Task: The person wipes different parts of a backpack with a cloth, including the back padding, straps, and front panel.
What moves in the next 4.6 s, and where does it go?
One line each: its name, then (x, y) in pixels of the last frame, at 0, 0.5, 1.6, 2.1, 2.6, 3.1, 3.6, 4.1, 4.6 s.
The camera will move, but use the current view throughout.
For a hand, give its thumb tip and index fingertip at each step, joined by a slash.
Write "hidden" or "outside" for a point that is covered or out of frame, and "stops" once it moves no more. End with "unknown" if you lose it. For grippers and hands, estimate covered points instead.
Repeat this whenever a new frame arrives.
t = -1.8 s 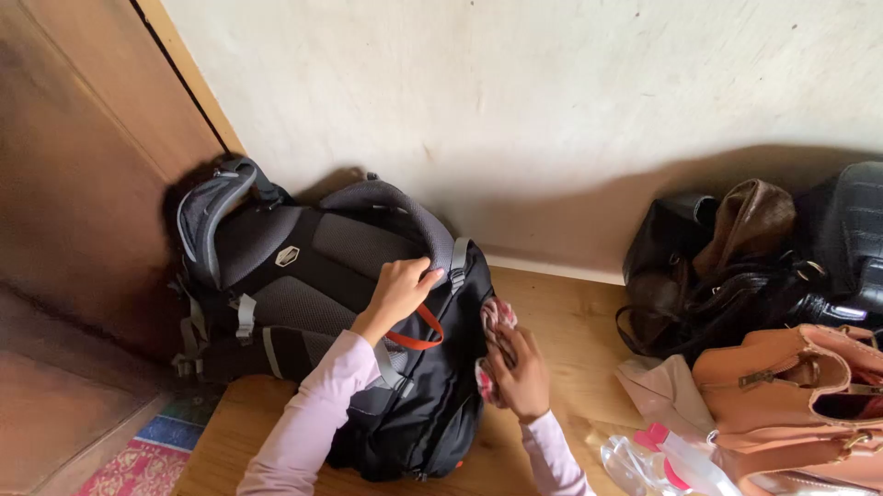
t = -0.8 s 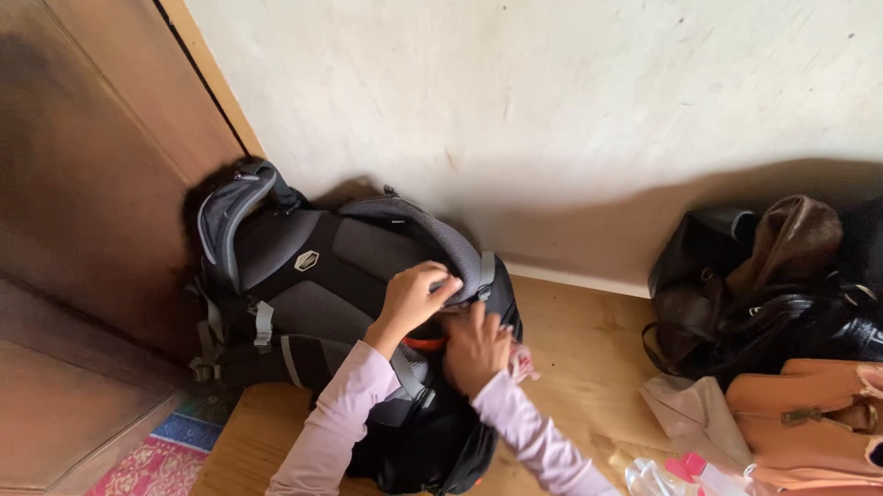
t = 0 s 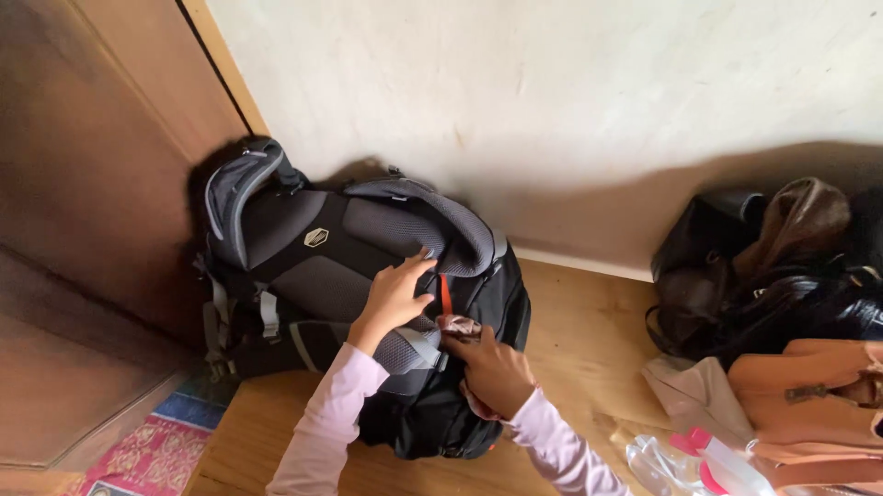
red and white checked cloth: (464, 344) (475, 322) (520, 316) (510, 301) (499, 351) (482, 300) (475, 296) (494, 321) (471, 301)
left hand: (429, 297)/(435, 260) (421, 299)/(456, 282) (424, 314)/(440, 302) (427, 306)/(443, 291) (399, 292)/(413, 269) (391, 295)/(405, 277) (396, 296)/(413, 273) (372, 288)/(378, 305) (381, 280)/(381, 291)
right hand: (469, 360)/(442, 338) (502, 368)/(454, 331) (479, 327)/(479, 305) (439, 276)/(449, 287) (469, 387)/(437, 355) (484, 330)/(478, 301) (450, 312)/(423, 296) (494, 342)/(487, 315) (438, 323)/(425, 311)

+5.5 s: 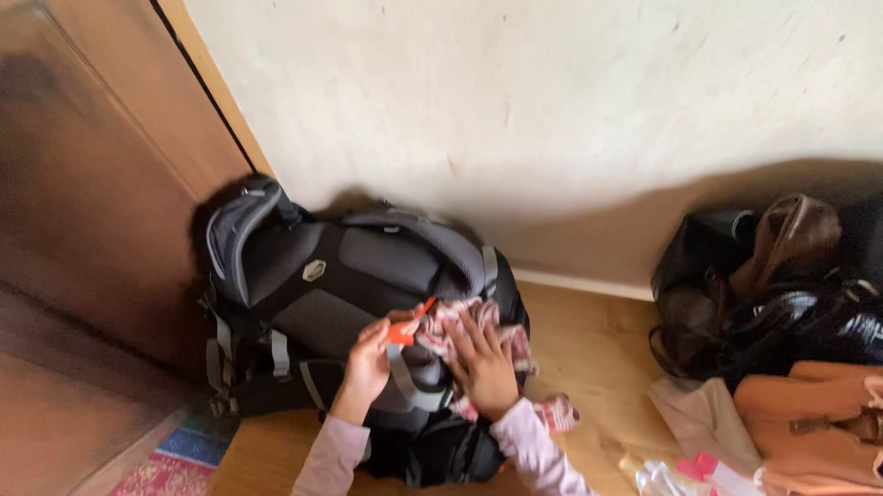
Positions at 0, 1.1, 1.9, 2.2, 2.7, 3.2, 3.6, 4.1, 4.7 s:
red and white checked cloth: (476, 338) (515, 302) (446, 264) (405, 285) (456, 314) (413, 269) (424, 285) (456, 325) (468, 350)
left hand: (387, 325)/(405, 333) (465, 294)/(450, 271) (450, 297)/(450, 279) (424, 305)/(422, 292) (429, 335)/(436, 288) (426, 334)/(432, 301) (432, 333)/(434, 334) (440, 340)/(444, 348) (410, 314)/(394, 292)
right hand: (447, 357)/(445, 321) (495, 327)/(504, 307) (436, 291)/(427, 267) (362, 255)/(357, 240) (448, 326)/(451, 290) (395, 290)/(377, 269) (386, 283)/(379, 245) (437, 326)/(447, 288) (462, 377)/(458, 353)

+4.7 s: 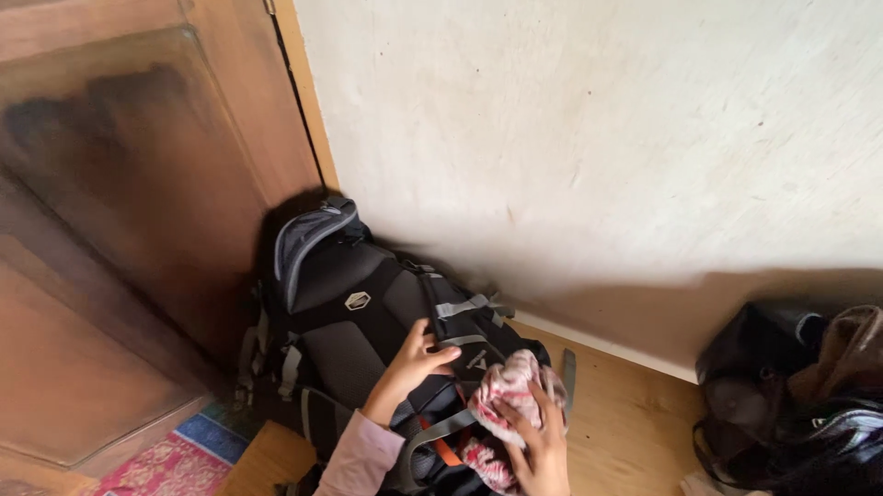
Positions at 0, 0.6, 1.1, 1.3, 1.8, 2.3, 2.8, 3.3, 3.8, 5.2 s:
black and grey backpack: (397, 358) (391, 357) (392, 358) (392, 358) (398, 356) (403, 352) (427, 341) (439, 389) (424, 379) (434, 384)
red and white checked cloth: (513, 402) (526, 392) (520, 431) (535, 450) (532, 475) (514, 445) (608, 408) (641, 364) (521, 343) (464, 372)
left hand: (455, 351)/(442, 326) (444, 331)/(429, 310) (436, 323)/(435, 321) (393, 314)/(392, 308) (309, 273)/(261, 259) (300, 296)/(276, 278) (288, 292)/(250, 281) (314, 408)/(282, 393) (314, 372)/(308, 367) (430, 426)/(404, 344)
right hand: (502, 429)/(503, 403) (529, 343)/(516, 324) (539, 414)/(541, 387) (563, 465)/(560, 427) (545, 486)/outside (497, 454)/(531, 413) (607, 411)/(630, 388) (639, 393)/(674, 364) (530, 373)/(494, 302) (406, 391)/(403, 355)

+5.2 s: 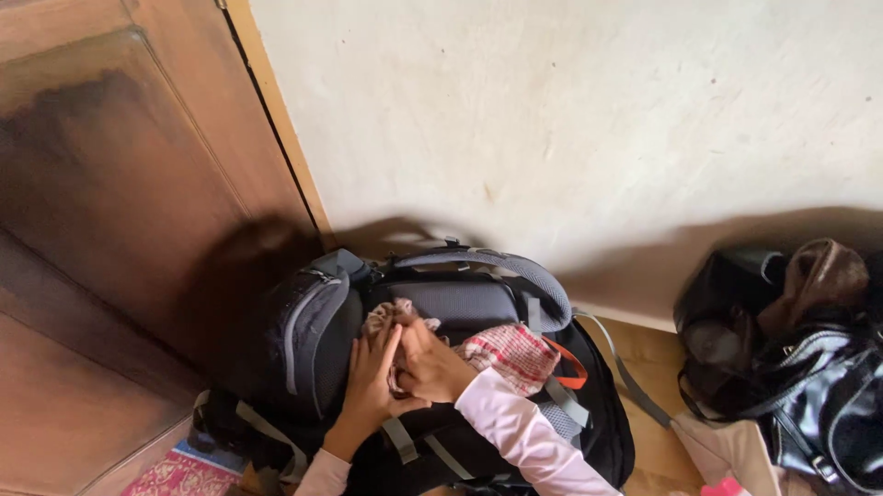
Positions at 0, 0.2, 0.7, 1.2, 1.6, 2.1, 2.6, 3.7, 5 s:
black and grey backpack: (428, 361) (426, 359) (432, 360) (432, 356) (433, 359) (434, 359) (422, 355) (430, 345) (428, 340)
red and white checked cloth: (455, 347) (464, 348) (557, 356) (423, 332) (506, 340) (484, 288) (396, 269) (389, 360) (474, 232)
left hand: (429, 402)/(395, 328) (444, 376)/(433, 324) (538, 379)/(596, 352) (407, 362)/(412, 314) (518, 390)/(520, 364) (479, 297)/(479, 284) (426, 280)/(416, 283) (381, 392)/(400, 378) (466, 229)/(463, 220)
right hand: (401, 372)/(395, 337) (434, 393)/(433, 343) (574, 431)/(628, 376) (595, 442)/(606, 376) (578, 418)/(565, 392) (581, 418)/(562, 385) (579, 416)/(559, 386) (599, 377)/(593, 355) (588, 457)/(640, 452)

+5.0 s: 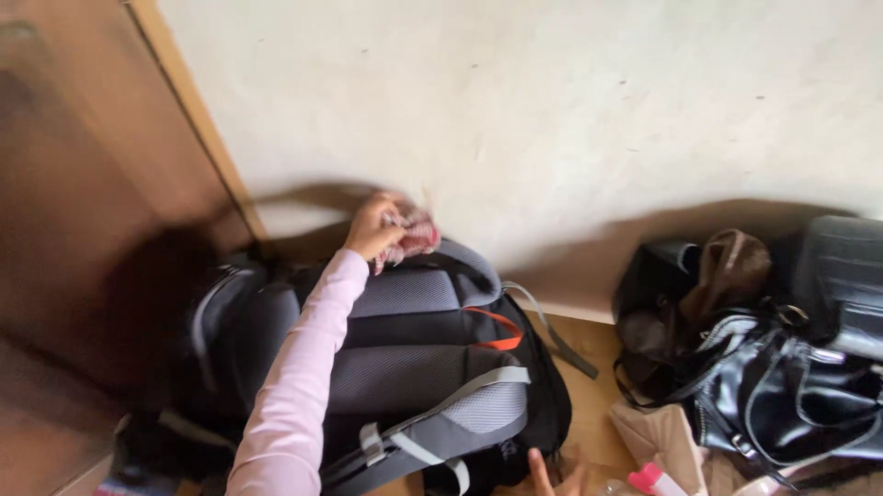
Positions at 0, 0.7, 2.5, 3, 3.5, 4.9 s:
black and grey backpack: (366, 347) (365, 350) (441, 334) (446, 351) (439, 340) (463, 251)
red and white checked cloth: (410, 234) (359, 256) (328, 256) (375, 299) (372, 286) (370, 282)
left hand: (401, 231)/(397, 222) (378, 239)/(354, 240) (348, 241)/(344, 242) (411, 288)/(395, 295) (422, 278)/(409, 281) (343, 243)/(330, 248)
right hand: (528, 453)/(578, 443) (512, 423)/(511, 415) (659, 348)/(705, 316) (623, 381)/(637, 393) (628, 427)/(640, 421) (548, 238)/(636, 196)

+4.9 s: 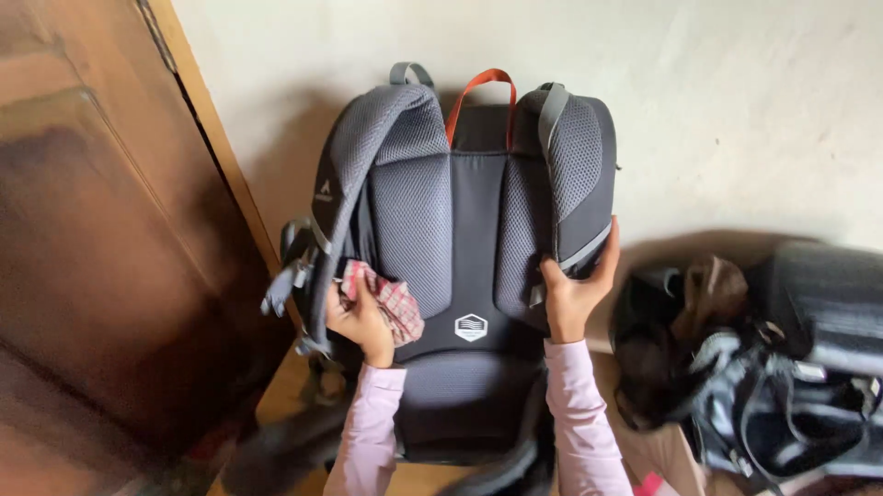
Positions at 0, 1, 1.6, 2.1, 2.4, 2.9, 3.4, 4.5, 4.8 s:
red and white checked cloth: (386, 303) (506, 377) (485, 292) (568, 304) (556, 191) (539, 356) (526, 265) (536, 441) (525, 418)
left hand: (362, 268)/(350, 273) (498, 383)/(506, 347) (451, 353)/(405, 319) (450, 354)/(403, 322) (452, 353)/(405, 321) (452, 354)/(406, 322) (452, 355)/(409, 325) (445, 364)/(407, 329) (442, 475)/(424, 425)
right hand: (546, 257)/(620, 218) (491, 419)/(518, 370) (476, 344)/(468, 313) (568, 330)/(582, 290) (543, 235)/(550, 220) (539, 380)/(542, 360) (492, 306)/(496, 274) (530, 480)/(536, 439) (524, 446)/(529, 407)

